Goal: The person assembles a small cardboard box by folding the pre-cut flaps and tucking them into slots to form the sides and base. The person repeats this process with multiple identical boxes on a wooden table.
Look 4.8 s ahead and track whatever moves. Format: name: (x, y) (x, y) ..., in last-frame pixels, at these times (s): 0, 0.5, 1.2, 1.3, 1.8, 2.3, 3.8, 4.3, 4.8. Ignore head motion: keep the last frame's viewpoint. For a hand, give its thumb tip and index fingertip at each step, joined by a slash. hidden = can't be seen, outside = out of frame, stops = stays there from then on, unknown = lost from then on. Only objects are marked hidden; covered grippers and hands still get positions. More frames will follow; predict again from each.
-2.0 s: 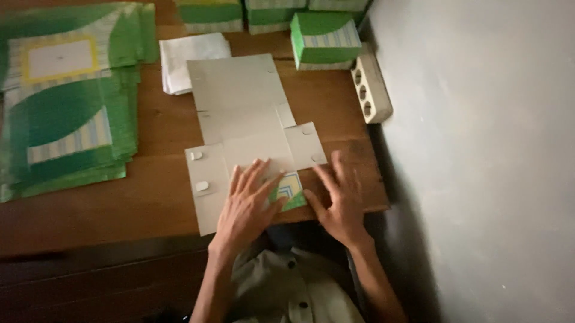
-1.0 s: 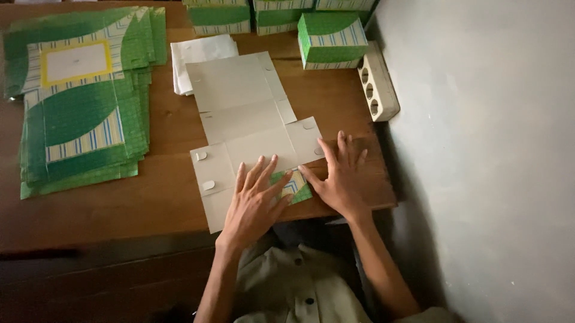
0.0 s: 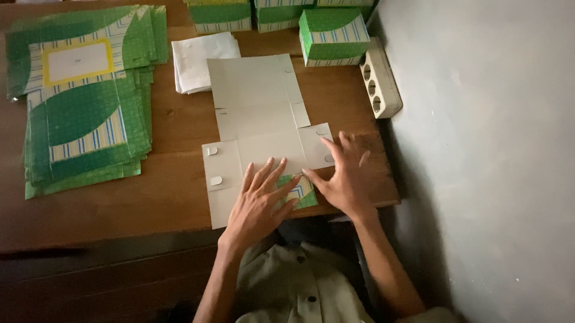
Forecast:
left hand: (297, 202)/(302, 181) (297, 202)/(301, 181) (297, 202)/(302, 182) (298, 203)/(303, 182) (298, 202)/(303, 180) (266, 200)/(266, 189) (257, 209)/(253, 186) (258, 194)/(248, 159) (265, 228)/(256, 169)
right hand: (301, 173)/(322, 139) (307, 197)/(321, 157) (308, 195)/(329, 163) (307, 189)/(328, 159) (302, 167)/(319, 139) (296, 198)/(281, 164) (273, 196)/(283, 163) stops

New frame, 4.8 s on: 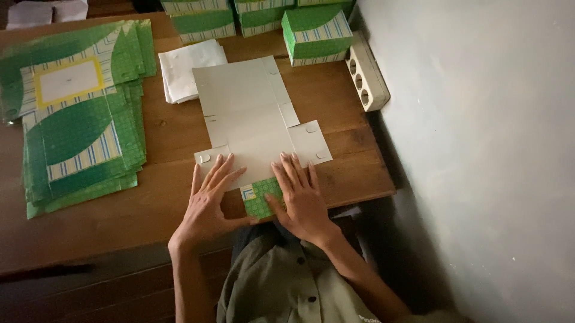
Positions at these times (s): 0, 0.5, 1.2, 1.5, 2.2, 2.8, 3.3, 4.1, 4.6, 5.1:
flat cardboard box blank: (254, 138) (256, 139) (255, 139) (256, 138) (256, 139) (255, 138) (257, 141) (265, 150) (266, 137) (263, 135)
left hand: (260, 227)/(248, 169) (251, 212)/(248, 174) (251, 206)/(245, 173) (255, 212)/(248, 173) (254, 211)/(247, 173) (248, 198)/(249, 172) (258, 229)/(255, 185) (242, 222)/(231, 206) (234, 184)/(220, 188) (297, 201)/(254, 157)
right hand: (265, 194)/(271, 164) (265, 195)/(272, 165) (265, 196)/(271, 164) (264, 195)/(271, 164) (265, 196)/(272, 164) (265, 195)/(272, 164) (297, 191)/(276, 176) (317, 205)/(301, 177) (325, 176)/(335, 172) (316, 173)/(321, 158)

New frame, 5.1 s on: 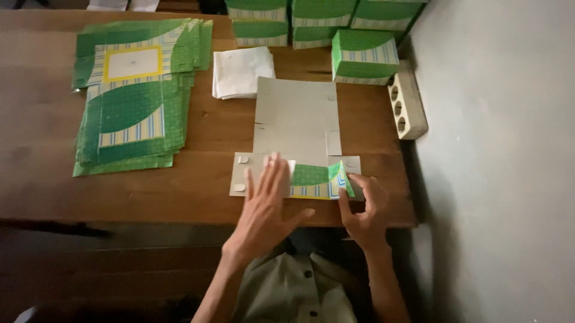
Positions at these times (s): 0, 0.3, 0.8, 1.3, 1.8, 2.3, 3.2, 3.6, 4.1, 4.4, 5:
left hand: (318, 212)/(285, 162) (329, 216)/(304, 165) (325, 214)/(315, 179) (325, 215)/(315, 180) (325, 215)/(314, 180) (324, 215)/(315, 179) (325, 216)/(315, 180) (325, 215)/(315, 181) (270, 190)/(277, 167) (274, 193)/(271, 161) (275, 180)/(269, 150)
right hand: (341, 190)/(348, 176) (319, 202)/(324, 183) (329, 189)/(337, 167) (323, 176)/(347, 150) (322, 194)/(343, 150) (322, 179)/(345, 149) (324, 175)/(349, 145) (323, 186)/(342, 150) (297, 191)/(284, 173) (296, 189)/(286, 171) (298, 188)/(287, 169)

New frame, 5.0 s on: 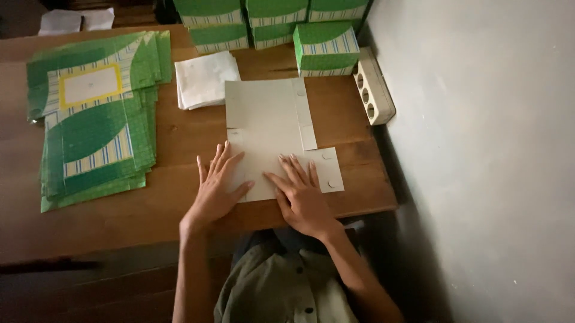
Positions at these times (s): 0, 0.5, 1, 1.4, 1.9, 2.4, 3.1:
flat cardboard box blank: (272, 144) (273, 144) (272, 144) (272, 144) (272, 144) (272, 146) (275, 166)
left hand: (253, 185)/(243, 156) (251, 195)/(243, 158) (247, 190)/(242, 159) (248, 194)/(242, 160) (247, 185)/(242, 162) (263, 211)/(244, 165) (237, 237)/(253, 227)
right hand: (276, 190)/(263, 173) (277, 190)/(263, 173) (276, 191)/(263, 173) (277, 192)/(270, 174) (268, 200)/(268, 174) (318, 186)/(318, 150) (340, 185)/(332, 185)

